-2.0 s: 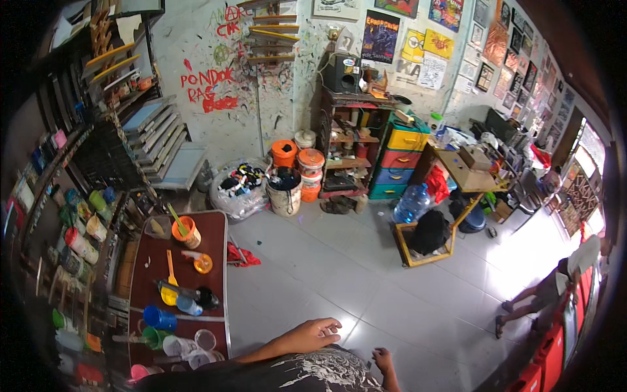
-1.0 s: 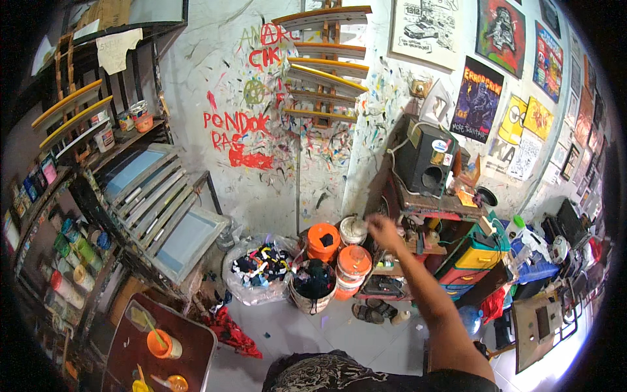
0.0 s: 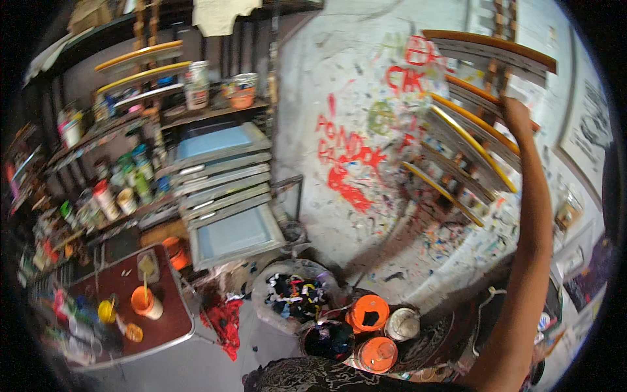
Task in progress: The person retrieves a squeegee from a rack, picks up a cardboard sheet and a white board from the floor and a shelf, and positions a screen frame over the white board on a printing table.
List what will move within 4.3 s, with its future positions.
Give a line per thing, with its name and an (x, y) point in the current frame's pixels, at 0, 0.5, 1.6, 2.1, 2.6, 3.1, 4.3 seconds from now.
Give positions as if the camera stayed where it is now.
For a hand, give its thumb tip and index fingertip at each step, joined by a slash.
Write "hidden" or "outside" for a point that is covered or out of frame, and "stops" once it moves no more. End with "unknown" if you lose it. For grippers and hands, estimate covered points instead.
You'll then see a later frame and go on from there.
aluminium squeegee with orange blade: (490, 102) (499, 66) outside outside outside outside hidden
left hand: (242, 375)/(242, 376) (233, 374)/(228, 371) outside outside outside outside unknown
right hand: (501, 107)/(504, 104) (530, 105)/(531, 92) (141, 352)/(135, 347) outside/(127, 390) outside outside unknown

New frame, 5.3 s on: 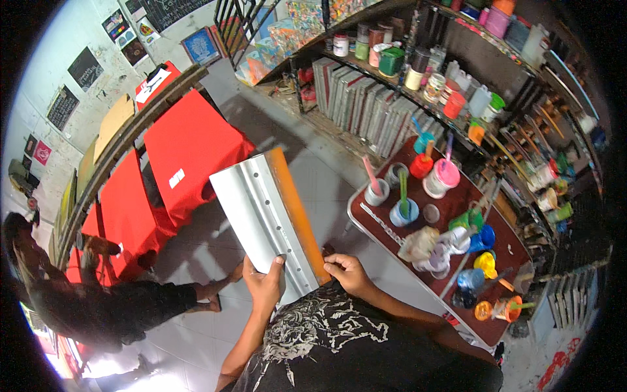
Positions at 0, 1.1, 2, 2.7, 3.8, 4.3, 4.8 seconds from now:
aluminium squeegee with orange blade: (269, 223) (262, 96) (255, 38) (216, 35) (140, 63) (114, 124) (130, 118)
left hand: (280, 258)/(265, 247) (241, 114)/(233, 110) (259, 57)/(255, 55) (222, 45)/(218, 45) (146, 58)/(142, 63) (113, 108)/(116, 114) (126, 112)/(129, 112)
right hand: (324, 266)/(321, 263) (258, 126)/(255, 129) (263, 31)/(257, 41) (235, 52)/(232, 55) (218, 49)/(220, 50) (165, 60)/(167, 60) (165, 75)/(166, 76)

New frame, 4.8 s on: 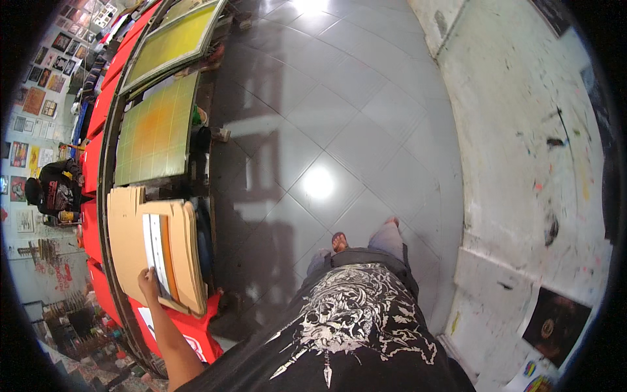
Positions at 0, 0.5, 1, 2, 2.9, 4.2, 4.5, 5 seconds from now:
aluminium squeegee with orange blade: (160, 255) (151, 243) hidden hidden hidden hidden hidden hidden
left hand: (146, 262)/(144, 265) (214, 251)/(215, 265) (288, 49)/(285, 57) (313, 35)/(298, 37) (289, 46)/(283, 49) (215, 50)/(215, 58) (213, 54)/(213, 58) (230, 38)/(226, 41)
right hand: (406, 331)/(408, 328) (455, 112)/(455, 114) (363, 46)/(368, 48) (335, 18)/(339, 20) (318, 22)/(321, 21) (322, 28)/(323, 24) stops

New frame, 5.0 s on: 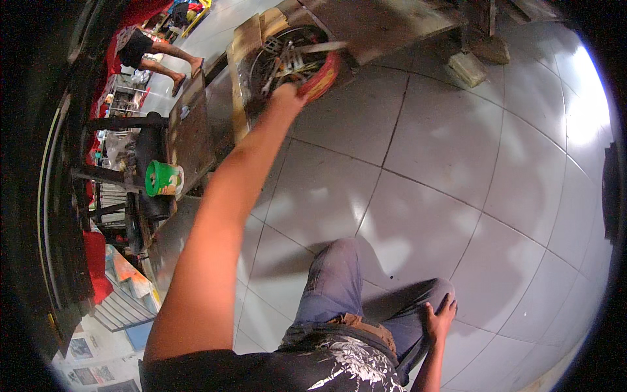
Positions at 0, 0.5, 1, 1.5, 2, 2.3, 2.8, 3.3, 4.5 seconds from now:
round red tin of tools: (295, 65) (310, 53) (310, 53) (310, 53) (310, 53) (310, 53) (310, 53) (311, 54) (338, 36)
dark-stained flat board: (253, 93) (258, 86) (266, 91) (261, 90) (201, 106) (326, 59) (420, 37) (411, 48) (411, 48)
rounded brown cardboard sheet: (269, 24) (269, 24) (269, 24) (269, 24) (269, 24) (269, 24) (269, 24) (269, 24) (268, 49)
left hand: (308, 98)/(296, 95) (289, 87)/(276, 94) (263, 124)/(247, 130) (260, 116)/(254, 112) (203, 132)/(198, 128) (305, 103)/(311, 72) (407, 53)/(397, 46) (293, 72)/(283, 84) (272, 78)/(265, 74)

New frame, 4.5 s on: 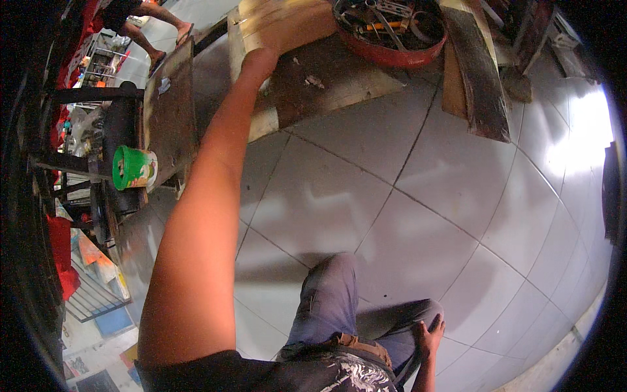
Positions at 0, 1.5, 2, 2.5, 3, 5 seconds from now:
rounded brown cardboard sheet: (286, 22) (232, 142) (315, 274) (325, 281) (334, 250) (245, 71)
left hand: (279, 58)/(271, 51) (167, 277)/(174, 270) (255, 339)/(260, 334) (275, 341)/(283, 328) (268, 322)/(274, 305) (314, 266)/(310, 263)
right hand: (420, 325)/(441, 315) (400, 316)/(413, 292) (374, 323)/(374, 313) (373, 328)/(376, 311) (385, 328)/(387, 306) unknown

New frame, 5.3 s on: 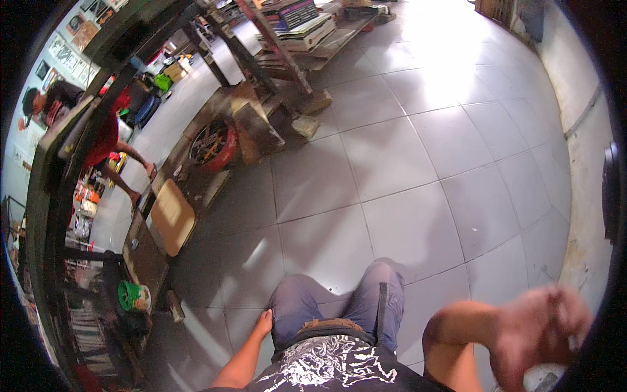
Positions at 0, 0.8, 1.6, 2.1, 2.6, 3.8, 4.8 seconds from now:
left hand: (271, 310)/(270, 311) (75, 232)/(38, 219) (92, 275)/(49, 246) (414, 256)/(380, 226) (394, 68)/(381, 67) (291, 12)/(292, 3) (316, 30)/(321, 26)

